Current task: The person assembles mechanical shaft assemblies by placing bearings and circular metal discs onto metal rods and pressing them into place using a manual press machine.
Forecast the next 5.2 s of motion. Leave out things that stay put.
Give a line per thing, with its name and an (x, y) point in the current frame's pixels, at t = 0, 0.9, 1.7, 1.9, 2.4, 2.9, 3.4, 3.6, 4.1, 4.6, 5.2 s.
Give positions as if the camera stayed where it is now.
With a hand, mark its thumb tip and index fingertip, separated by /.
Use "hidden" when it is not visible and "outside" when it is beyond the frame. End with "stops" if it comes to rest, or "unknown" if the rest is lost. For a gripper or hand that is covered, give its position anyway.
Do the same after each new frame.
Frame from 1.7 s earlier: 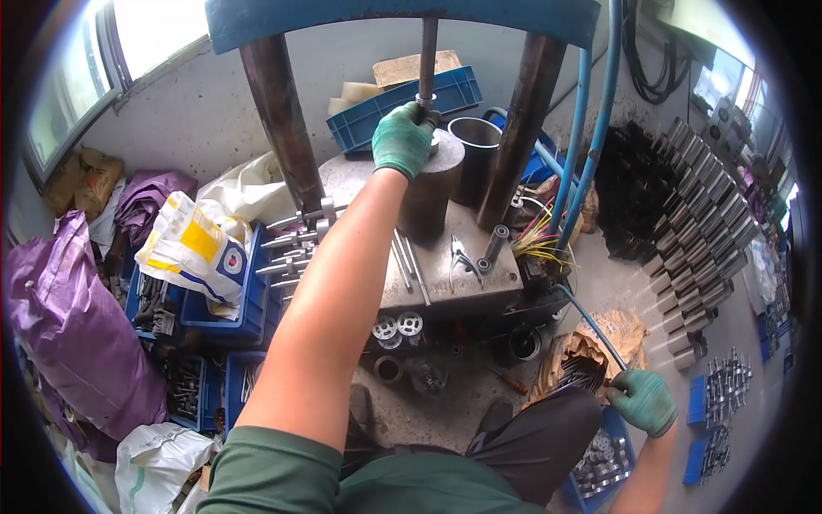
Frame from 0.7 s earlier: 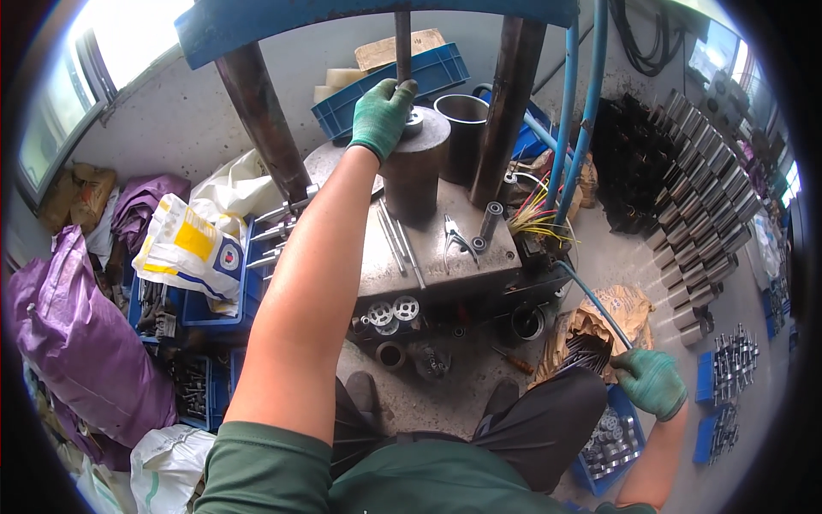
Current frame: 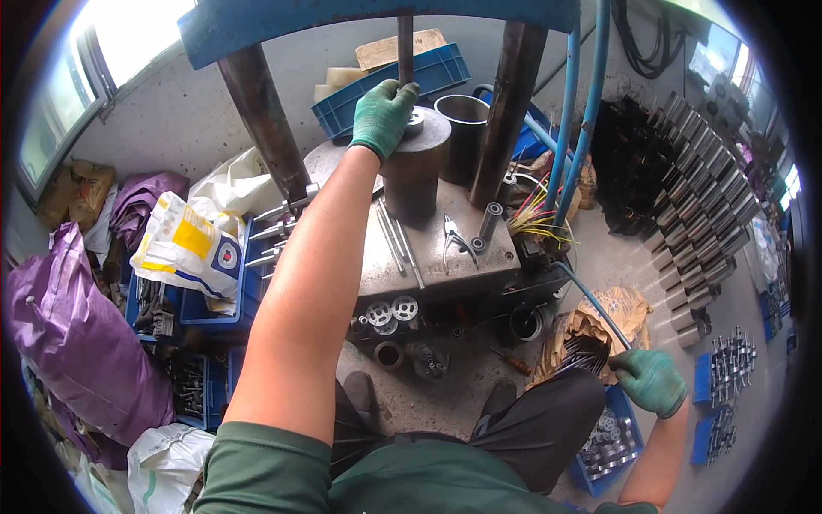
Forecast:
blue press lever with ball knob: (600, 308) (629, 239) (630, 282) (614, 297) stops
steel pressing tube: (406, 51) (405, 51) (432, 183) (421, 247) (426, 255) stops
shaft assembly with bearing and disc: (411, 118) (413, 117) (441, 269) (446, 327) (451, 322) (406, 348) (316, 291) (312, 296) stops
steel shaft rod: (389, 243) (389, 243) (389, 243) (389, 243) (389, 243) (389, 243) (389, 243) (389, 243) (389, 243) (389, 243) (400, 276)
left hand: (415, 88)/(410, 95) (413, 87)/(412, 88) (436, 238)/(446, 230) (431, 276)/(450, 293) (440, 283)/(458, 300) (413, 339)/(418, 331) (292, 291)/(301, 289) (300, 308)/(305, 305) (340, 309)/(331, 299) (420, 299)/(412, 267) (407, 301)/(404, 289)
right hand: (622, 371)/(617, 361) (667, 168)/(670, 159) (665, 256)/(671, 247) (608, 319)/(616, 302) (503, 322)/(504, 310) (500, 322)/(497, 311) (486, 316)/(482, 306) (487, 291)/(482, 279) (499, 247)/(495, 232) (503, 225)/(508, 201) (505, 220)/(507, 205)

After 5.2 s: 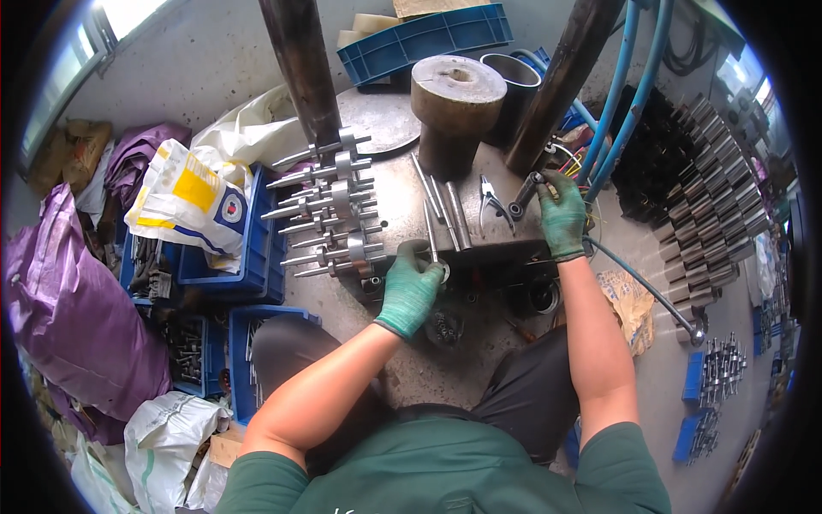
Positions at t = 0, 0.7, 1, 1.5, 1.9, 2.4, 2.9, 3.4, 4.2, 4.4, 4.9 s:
steel shaft rod: (430, 236) (491, 272) (490, 275) (494, 279) (491, 281) (493, 266) (503, 265) (500, 268) (497, 271) hidden hidden
slotted metal disc: (434, 271) (434, 271) (434, 271) (434, 271) (434, 271) (434, 271) (434, 271) (434, 271) (440, 276) (442, 277) (451, 285)
small ball bearing: (541, 179) (500, 231) (501, 239) (503, 248) (502, 255) hidden hidden hidden hidden hidden hidden
left hand: (436, 265)/(431, 251) (485, 313)/(492, 294) (483, 312)/(489, 294) (483, 312)/(488, 292) (482, 311)/(486, 291) (485, 312)/(492, 294) (457, 302)/(457, 303) (427, 268)/(423, 270) (416, 260)/(425, 275) (416, 261)/(427, 272) (404, 262)/(422, 274)
right hand: (540, 189)/(543, 174) (511, 237)/(503, 216) (512, 238)/(502, 221) (509, 237)/(491, 234) (510, 243)/(487, 238) (500, 254)/(477, 249) (511, 246)/(487, 237) (458, 268)/(455, 265) (442, 287)/(440, 262) (439, 295)/(452, 261) (440, 294)/(454, 271)

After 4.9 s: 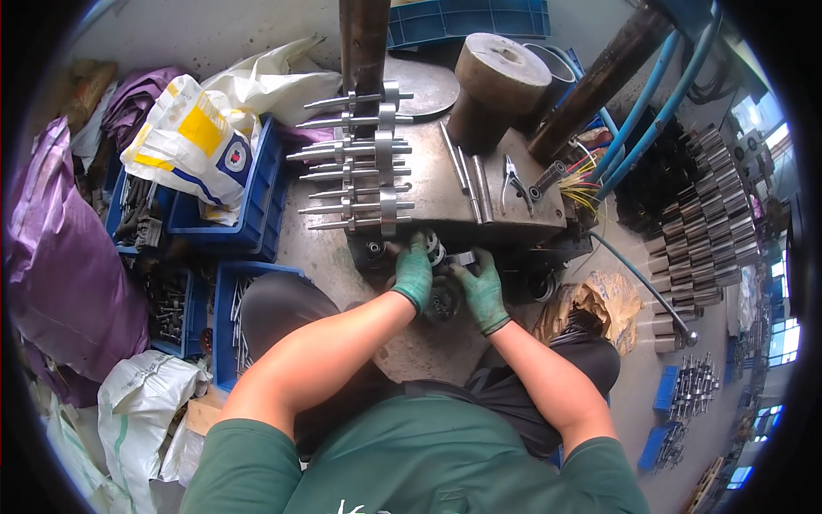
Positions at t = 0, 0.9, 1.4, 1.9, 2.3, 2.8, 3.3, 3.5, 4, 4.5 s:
steel shaft rod: hidden hidden hidden (518, 336) (515, 329) (515, 332) (522, 340) (525, 333) (531, 316) (520, 284)
slotted metal disc: (462, 260) (475, 279) (491, 316) (540, 293) (532, 287) (527, 293) (528, 299) (527, 298) (538, 272) (567, 219)
slotted metal disc: (432, 247) (455, 251) (463, 265) (474, 281) (431, 245) (438, 245) stops
slotted metal disc: (438, 254) (457, 264) (466, 278) (477, 296) (442, 246) (450, 246) stops
small ball bearing: hidden hidden hidden (527, 318) (520, 313) (518, 318) (523, 310) (525, 307) (531, 298) (522, 280)
left hand: (417, 231)/(431, 245) (455, 241)/(454, 251) (474, 284)/(474, 296) (461, 266)/(475, 277) (432, 247)/(439, 247) (495, 293)/(496, 271) (501, 299)/(517, 286) (496, 294)/(512, 287) (486, 318)/(496, 300) (516, 316)/(519, 314)
right hand: (451, 267)/(465, 246) (459, 284)/(461, 277) (478, 336)/(476, 309) (562, 295)/(511, 282) (548, 288)/(510, 255) (542, 292)/(508, 257) (546, 289)/(490, 269) (544, 295)/(492, 266) (544, 287)/(524, 247) (558, 232)/(571, 199)

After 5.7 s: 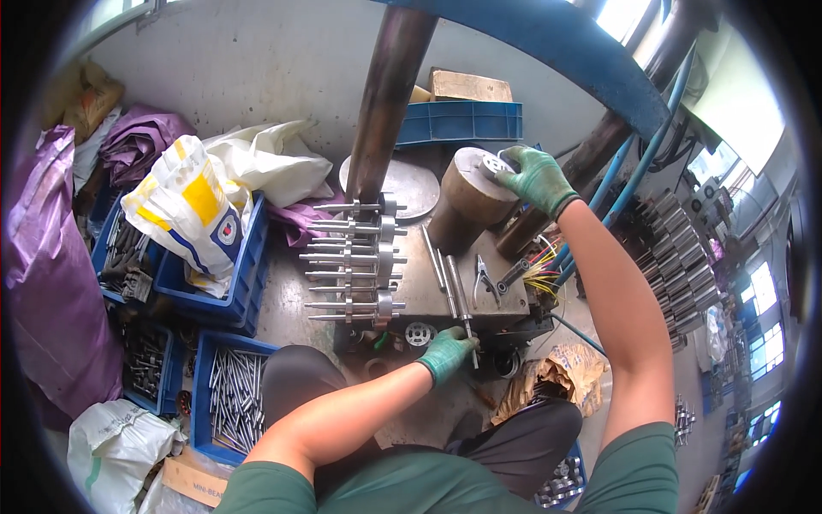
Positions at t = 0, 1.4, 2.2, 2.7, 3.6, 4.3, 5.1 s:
blue press lever with ball knob: (584, 337) (605, 297) (602, 319) (586, 350) (578, 360) (579, 364) (598, 342)
steel pressing tube: (459, 288) (408, 62) (481, 65) (488, 79) (510, 82) (507, 92) (505, 101)
steel shaft rod: (471, 344) (464, 133) (477, 139) (479, 143) (491, 145) stops
small ball bearing: hidden (451, 110) (484, 115) (486, 120) (500, 122) stops
left hand: (473, 340)/(473, 338) (464, 118)/(456, 104) (486, 126)/(488, 113) (490, 139)/(484, 138) (503, 140)/(495, 140) stops
right hand: (503, 173)/(510, 156) (644, 242)/(648, 256) (641, 294)/(642, 288) (610, 392)/(602, 376) (597, 411)/(597, 410) (597, 417)/(593, 412) (634, 356)/(632, 337)

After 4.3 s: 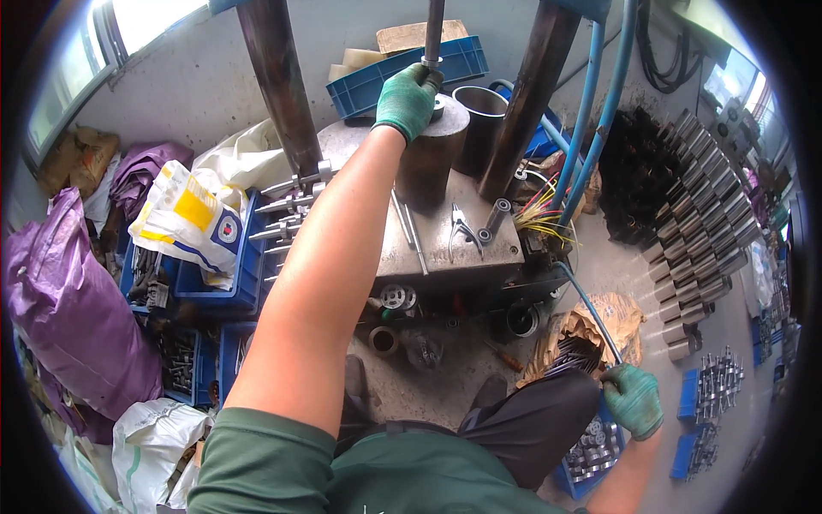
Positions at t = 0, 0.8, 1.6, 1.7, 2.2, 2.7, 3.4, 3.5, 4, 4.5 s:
blue press lever with ball knob: (595, 317) (614, 290) (595, 312) (594, 313) (595, 306) (598, 308) (631, 248) (631, 239) (628, 245) (622, 293)
steel pressing tube: (434, 28) (435, 38) (431, 39) (431, 40) (429, 41) (432, 39) (432, 37) (430, 36) (484, 113) (439, 245)
steel shaft rod: (430, 89) (431, 89) hidden hidden hidden hidden hidden hidden hidden (457, 315)
slotted metal disc: (434, 111) (434, 111) (434, 111) (434, 111) (434, 111) (434, 111) (434, 111) (434, 111) (450, 233) (457, 324)
left hand: (440, 76)/(437, 75) (439, 78)/(433, 79) (442, 71)/(432, 78) (437, 68)/(434, 77) (436, 74)/(434, 83) (436, 75)/(434, 87) (439, 75)/(434, 75) (437, 76)/(431, 74) (455, 127)/(456, 102) (450, 273)/(464, 295)
right hand: (611, 384)/(607, 378) (653, 306)/(649, 281) (615, 374)/(613, 367) (607, 382)/(608, 377) (621, 366)/(618, 353) (621, 368)/(615, 355) (677, 180)/(682, 172) (669, 166)/(673, 160) (667, 178)/(668, 174) (664, 285)/(667, 277)

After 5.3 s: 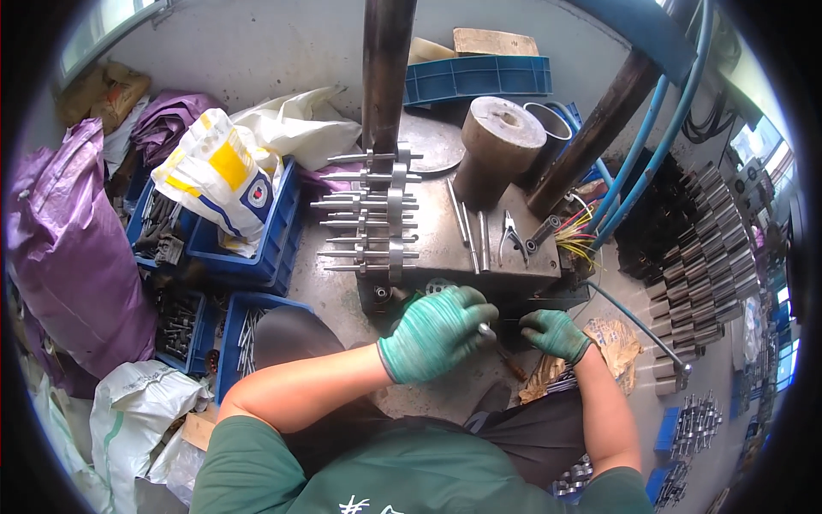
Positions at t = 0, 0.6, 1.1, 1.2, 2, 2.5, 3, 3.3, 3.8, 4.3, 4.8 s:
steel shaft rod: (483, 330) (366, 236) stops
steel shaft rod: (471, 239) (471, 239) (471, 239) (471, 239) (472, 275) (511, 293) (511, 300) (515, 302) (512, 282) (519, 296) (512, 306)
slotted metal disc: (445, 283) (393, 237) stops
slotted metal disc: (438, 288) (438, 288) (438, 288) (438, 288) (438, 288) (438, 288) (438, 288) (438, 288) (438, 288) (439, 291) (448, 346)
small ball bearing: hidden hidden hidden hidden (552, 226) (522, 258) (521, 272) (526, 274) (510, 283) hidden hidden
left hand: (488, 330)/(489, 314) (336, 233)/(345, 230) (475, 316)/(474, 295) (476, 305)/(475, 280) (466, 289)/(471, 286) (500, 332)/(504, 321) (499, 333)/(502, 321) (500, 332)/(504, 319) (496, 319)/(500, 302) (449, 284)/(435, 288) (455, 357)/(448, 338)
right hand: (525, 330)/(523, 319) (527, 306)/(521, 291) (563, 250)/(566, 232) (562, 242)/(567, 225) (550, 231)/(554, 219) (530, 262)/(522, 246) (531, 262)/(515, 259) (533, 266)/(515, 261) (515, 275)/(498, 275) (515, 280)/(504, 269) (508, 312)/(507, 298)

